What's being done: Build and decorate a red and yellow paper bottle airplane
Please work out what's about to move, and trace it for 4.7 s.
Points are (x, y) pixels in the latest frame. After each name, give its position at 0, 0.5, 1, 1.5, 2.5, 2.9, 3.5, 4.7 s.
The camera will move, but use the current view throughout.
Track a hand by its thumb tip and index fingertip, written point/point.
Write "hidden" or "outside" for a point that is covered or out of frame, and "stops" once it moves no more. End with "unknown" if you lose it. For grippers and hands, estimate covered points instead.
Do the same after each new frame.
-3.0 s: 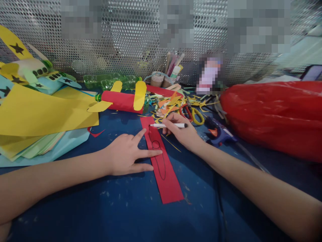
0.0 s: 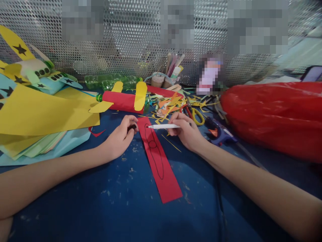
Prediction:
white marker pen: (166, 126) (163, 130) (157, 130) (166, 126) (164, 127) (165, 129) (161, 128) (222, 96)
black marker cap: (133, 128) (135, 133) (133, 135) (140, 138) (140, 138) (140, 138) (137, 135) (201, 100)
left hand: (132, 129)/(137, 122) (138, 134)/(142, 125) (132, 130)/(134, 120) (135, 137)/(140, 127) (139, 125)/(135, 118) (135, 135)/(141, 128) (140, 136)/(142, 134) (142, 132)/(142, 123)
right hand: (170, 121)/(172, 124) (164, 124)/(166, 129) (159, 130)/(160, 128) (168, 120)/(170, 123) (167, 121)/(168, 124) (169, 122)/(171, 124) (166, 122)/(166, 125) (208, 100)/(204, 98)

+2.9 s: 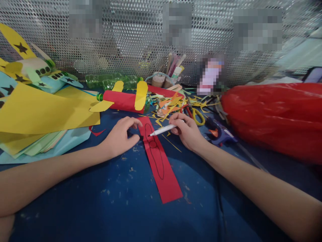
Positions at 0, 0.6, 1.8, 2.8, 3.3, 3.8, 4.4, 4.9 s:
red paper strip with propeller outline: (158, 159) (158, 159) (158, 159) (160, 161) (153, 156) (152, 154) (149, 147) (162, 120)
white marker pen: (166, 129) (162, 128) (225, 95) (226, 112) (226, 120) stops
black marker cap: (141, 138) (138, 134) (202, 100) hidden hidden hidden hidden (213, 105)
red and yellow handled scissors: (189, 112) (189, 112) (189, 112) (188, 112) (197, 111) (201, 106) (202, 94) (182, 118)
left hand: (135, 134)/(141, 128) (140, 136)/(143, 134) (143, 132)/(142, 122) (150, 142)/(146, 126) (144, 135)/(143, 110) (142, 134)/(141, 111) (142, 128)/(129, 100) (151, 89)/(154, 89)
right hand: (170, 122)/(172, 124) (166, 122)/(167, 125) (209, 100)/(205, 98) (187, 113)/(193, 115) (194, 110)/(199, 107) (197, 110)/(201, 113) (188, 98)/(176, 110) (177, 117)/(176, 137)

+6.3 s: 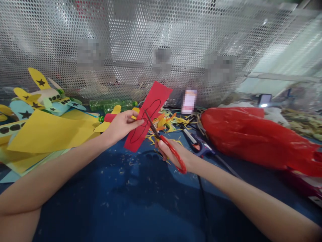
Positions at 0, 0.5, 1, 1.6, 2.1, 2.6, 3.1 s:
red paper strip with propeller outline: (147, 118) (144, 121) (144, 123) stops
right hand: (156, 140)/(160, 150) (157, 141)/(160, 150) (157, 141)/(163, 151) (158, 140)/(166, 149) stops

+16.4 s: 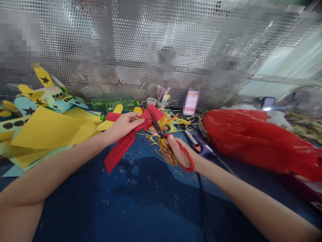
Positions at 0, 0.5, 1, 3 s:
red paper strip with propeller outline: (131, 136) (139, 129) (138, 115) (131, 113)
left hand: (145, 119)/(146, 120) (162, 142)/(156, 147) (140, 115)/(143, 131) (142, 117)/(140, 122)
right hand: (163, 134)/(167, 151) (168, 133)/(166, 152) (180, 135)/(166, 153) (163, 138)/(168, 154)

